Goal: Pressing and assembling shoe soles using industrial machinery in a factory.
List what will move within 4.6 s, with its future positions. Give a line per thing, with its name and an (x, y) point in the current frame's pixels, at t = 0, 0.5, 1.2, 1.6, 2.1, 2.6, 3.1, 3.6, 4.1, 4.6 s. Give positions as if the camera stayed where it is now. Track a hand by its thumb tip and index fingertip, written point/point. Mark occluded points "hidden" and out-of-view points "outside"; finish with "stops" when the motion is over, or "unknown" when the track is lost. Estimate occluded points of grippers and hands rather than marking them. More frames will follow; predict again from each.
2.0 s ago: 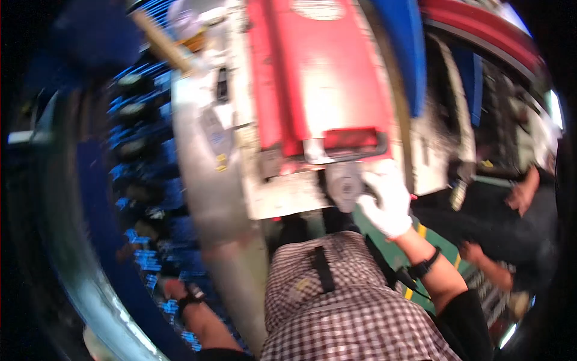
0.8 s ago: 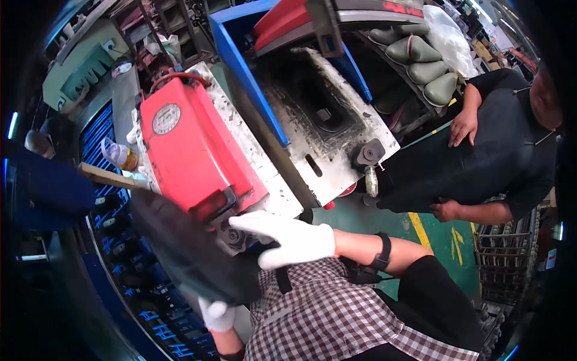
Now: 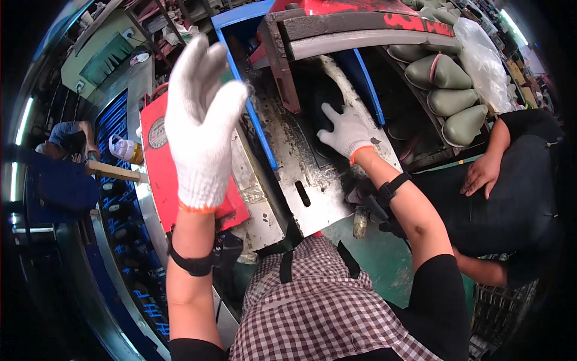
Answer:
red press lid with black handle: (162, 171) (162, 171) (162, 171) (162, 171) (162, 171) (162, 171) (185, 164) (186, 159) stops
red press lid with black handle: (352, 27) (347, 24) (328, 86) (316, 106) (319, 105) (315, 106) stops
locking lever with taped handle: (361, 219) (361, 219) (361, 219) (360, 220) (385, 197) (382, 194) (383, 192) (386, 189) stops
left hand: (241, 85)/(201, 41) outside (359, 154)/(379, 120) (340, 184)/(357, 175) (336, 183)/(356, 177) (325, 203)/(344, 187) (217, 230)/(205, 225) (226, 225)/(211, 222) stops
right hand: (325, 134)/(328, 106) (323, 140)/(320, 111) (390, 185)/(387, 186) (370, 214)/(354, 219) (401, 179)/(399, 178) (385, 172)/(383, 173) (387, 168)/(388, 168) (389, 163)/(390, 165) stops

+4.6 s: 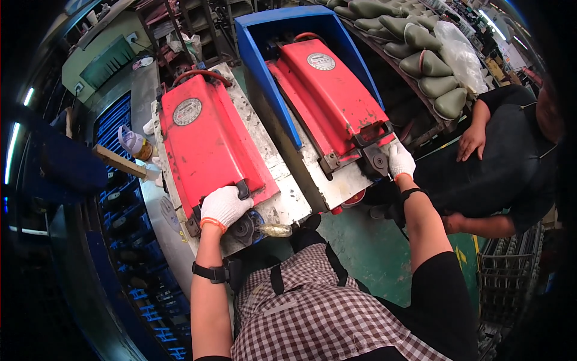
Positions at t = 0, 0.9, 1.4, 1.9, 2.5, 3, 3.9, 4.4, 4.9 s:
red press lid with black handle: (209, 143) (204, 143) (203, 145) (207, 143) (207, 144) (200, 144) (160, 130) stops
locking lever with taped handle: (396, 161) (392, 149) (395, 150) (398, 151) (397, 164) stops
locking lever with taped handle: (274, 230) (274, 230) (274, 230) (274, 230) (263, 253) (241, 256) stops
black leather shoe on a last: hidden hidden hidden hidden hidden hidden (214, 168) (185, 272) (159, 289)
left hand: (250, 201)/(237, 203) (258, 191)/(243, 193) (258, 191)/(243, 193) (254, 197)/(244, 196) (258, 194)/(245, 194) (246, 191)/(233, 189) (171, 247)/(147, 229) (177, 286)/(179, 269) (153, 289)/(154, 294)
right hand: (393, 144)/(393, 148) (395, 138)/(394, 141) (397, 139)/(395, 140) (397, 141)/(398, 140) (255, 235)/(263, 246) (249, 262)/(262, 258) (218, 162)/(217, 153) (224, 246)/(214, 222) (242, 221)/(236, 212)

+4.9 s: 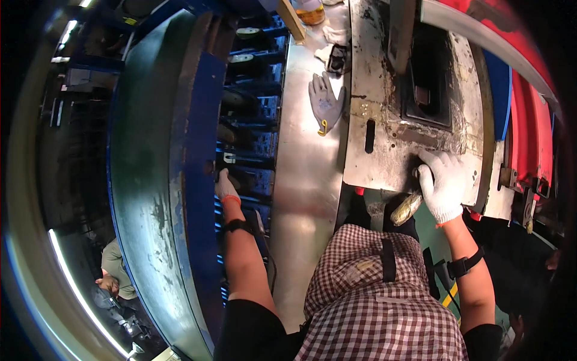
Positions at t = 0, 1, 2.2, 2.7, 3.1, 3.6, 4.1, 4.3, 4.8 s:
red press lid with black handle: (496, 32) (496, 32) (496, 32) (503, 82) (446, 63) (455, 70) (495, 85) stops
red press lid with black handle: (532, 135) (532, 135) (532, 135) (532, 135) (532, 135) (532, 135) (532, 135) (532, 135) (537, 122)
locking lever with taped handle: (529, 224) (529, 224) (529, 224) (529, 224) (529, 224) (529, 224) (523, 220) (520, 216) (519, 219)
locking lever with taped handle: (406, 208) (406, 208) (406, 208) (406, 208) (407, 210) (465, 209) (474, 216) hidden hidden
black leather shoe on a last: hidden (242, 241) (415, 88) hidden hidden hidden hidden hidden hidden
left hand: (231, 164)/(228, 169) (232, 246)/(238, 239) unknown
right hand: (426, 167)/(426, 154) (420, 166)/(421, 156) (406, 92)/(425, 58) (462, 159)/(459, 152) (403, 212)/(387, 199) (449, 201)/(439, 202) (525, 209)/(523, 212) (525, 204)/(520, 208) (523, 212)/(525, 208)

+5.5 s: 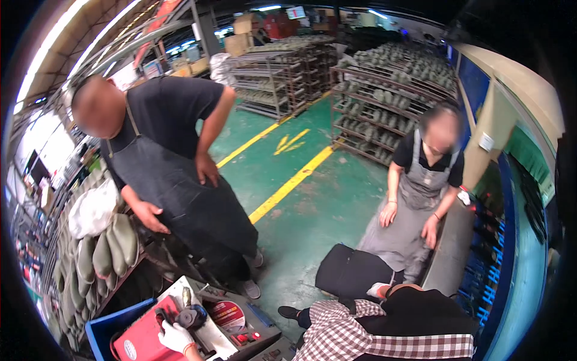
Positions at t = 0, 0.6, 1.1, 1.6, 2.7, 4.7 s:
red press lid with black handle: (149, 338) (147, 332) (146, 334) (149, 336) (148, 337) (113, 306)
left hand: (173, 326)/(164, 323) (171, 324)/(163, 322) (170, 324)/(162, 322) (172, 325)/(163, 323) (171, 323)/(163, 322) (88, 328)/(73, 320)
right hand: (364, 295)/(370, 293) (333, 292)/(337, 291) (344, 290)/(347, 290) (344, 291)/(347, 290) (345, 292)/(348, 293) (172, 337)/(153, 327)

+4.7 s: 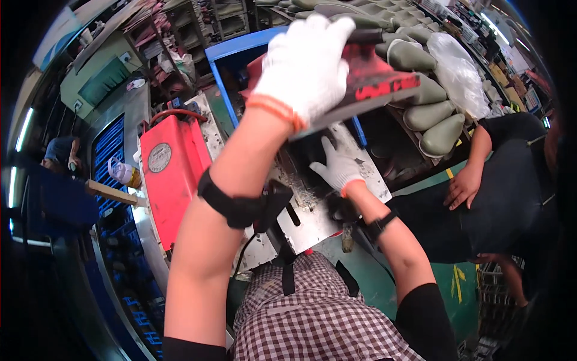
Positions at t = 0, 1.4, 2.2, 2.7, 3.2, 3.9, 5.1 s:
red press lid with black handle: (347, 81) (322, 37) stops
black leather shoe on a last: (316, 153) (146, 306) hidden hidden hidden hidden hidden
left hand: (339, 61)/(345, 28) (152, 317)/(154, 313) (160, 296)/(158, 302) (173, 304)/(174, 304) (175, 304)/(176, 304) (180, 308)/(175, 312) (197, 353)/(191, 349)
right hand: (315, 166)/(327, 138) (229, 270)/(225, 262) (224, 263)/(225, 250) (226, 262)/(225, 250) (226, 261)/(227, 249) (229, 263)/(231, 251) (250, 255)/(249, 248)

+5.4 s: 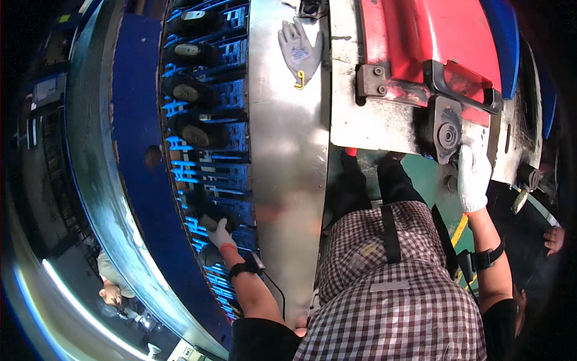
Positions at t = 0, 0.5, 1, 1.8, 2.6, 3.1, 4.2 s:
red press lid with black handle: (437, 41) (437, 41) (437, 41) (437, 41) (437, 41) (437, 41) outside
red press lid with black handle: hidden hidden hidden hidden hidden (512, 69) (524, 75)
locking lever with taped handle: (520, 200) (520, 200) (520, 200) (520, 200) (520, 200) (521, 195) (538, 181)
black leather shoe on a last: (207, 213) (207, 210) (381, 115) (523, 84) (524, 112) hidden hidden
left hand: (222, 220)/(209, 221) (229, 218)/(213, 207) (418, 243)/(401, 148) unknown
right hand: (460, 149)/(466, 135) (447, 144)/(450, 134) (506, 206)/(511, 133) (518, 93)/(525, 76) (537, 120)/(537, 109) (511, 186)/(500, 182) (528, 157)/(525, 156)

